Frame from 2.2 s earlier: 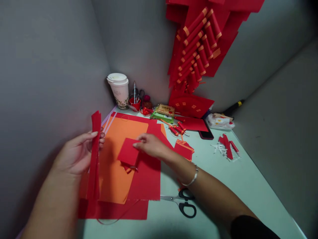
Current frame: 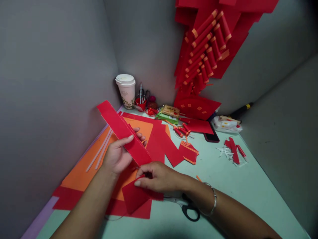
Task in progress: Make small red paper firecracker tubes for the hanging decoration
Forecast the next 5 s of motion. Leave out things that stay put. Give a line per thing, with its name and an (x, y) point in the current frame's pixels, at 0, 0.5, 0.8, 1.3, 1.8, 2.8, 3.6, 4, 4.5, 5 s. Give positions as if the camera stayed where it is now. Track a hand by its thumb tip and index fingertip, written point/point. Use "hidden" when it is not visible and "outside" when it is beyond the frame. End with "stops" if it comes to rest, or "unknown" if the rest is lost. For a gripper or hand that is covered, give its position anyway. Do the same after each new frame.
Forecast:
bunch of long red paper strips: (124, 134) (118, 127) (112, 121) (122, 123) (130, 123) (133, 120) (143, 123) (141, 122) (136, 121) (115, 119)
red paper rectangle: (135, 196) (135, 193) (150, 179) (164, 143) (164, 145) (156, 151) (171, 135) (170, 135) (167, 133) (205, 131)
short red paper strip: (173, 154) (173, 154) (173, 154) (173, 154) (173, 154) (166, 156) (178, 132) (178, 131) (175, 131) (210, 130)
left hand: (135, 138)/(137, 130) (138, 136)/(139, 135) (133, 136)/(134, 136) (142, 137)/(140, 139) (145, 140)/(143, 142) (152, 143)/(149, 142) (158, 148)/(154, 155) (157, 147)/(154, 151) (155, 145)/(152, 148) (138, 133)/(138, 135)
right hand: (135, 187)/(138, 185) (133, 183)/(136, 182) (147, 166)/(149, 165) (163, 146)/(170, 143) (163, 145)/(172, 142) (164, 143)/(169, 144) (172, 133)/(175, 135) (169, 135)/(173, 136) (167, 138)/(168, 142) (196, 136)/(197, 141)

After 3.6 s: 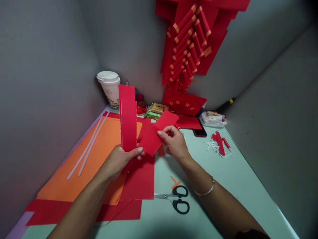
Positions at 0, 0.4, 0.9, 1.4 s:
bunch of long red paper strips: (128, 123) (126, 123) (121, 122) (96, 121)
red paper rectangle: (158, 134) (157, 134) (154, 132) (192, 128)
short red paper strip: (161, 131) (161, 130) (157, 130) (194, 127)
left hand: (145, 149)/(142, 155) (145, 148)/(142, 152) (142, 145)/(140, 149) (123, 134)/(123, 136)
right hand: (159, 132)/(163, 134) (157, 134)/(161, 135) (154, 137)/(156, 142) (184, 134)/(185, 139)

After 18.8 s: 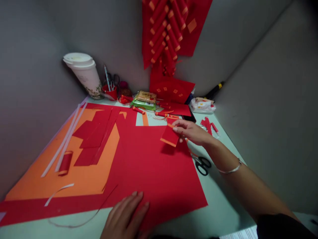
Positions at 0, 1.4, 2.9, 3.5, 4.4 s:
large red paper sheet: (154, 169) (167, 160) stops
small red paper with orange bands: (170, 134) (157, 187) (146, 199) stops
left hand: (144, 224)/(144, 205) (134, 226)/(139, 212) (135, 220)/(134, 216) (135, 220)/(134, 214) (135, 216)/(134, 208)
right hand: (173, 131)/(172, 131) (162, 185)/(159, 177) (153, 194)/(148, 188) stops

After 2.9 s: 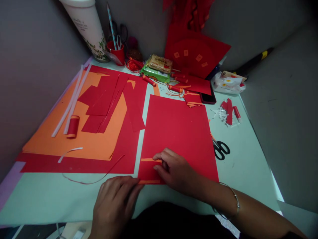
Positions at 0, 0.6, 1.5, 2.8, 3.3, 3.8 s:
small red paper with orange bands: (151, 171) (150, 171) (150, 171) (150, 171) (150, 171) (169, 169)
left hand: (139, 186)/(138, 182) (139, 186)/(138, 181) (139, 184)/(139, 176) (138, 161)/(141, 159) stops
right hand: (158, 167)/(154, 161) (158, 167)/(153, 162) (157, 168)/(153, 162) (156, 167)/(154, 162) (157, 166)/(154, 160) (169, 157)/(162, 159)

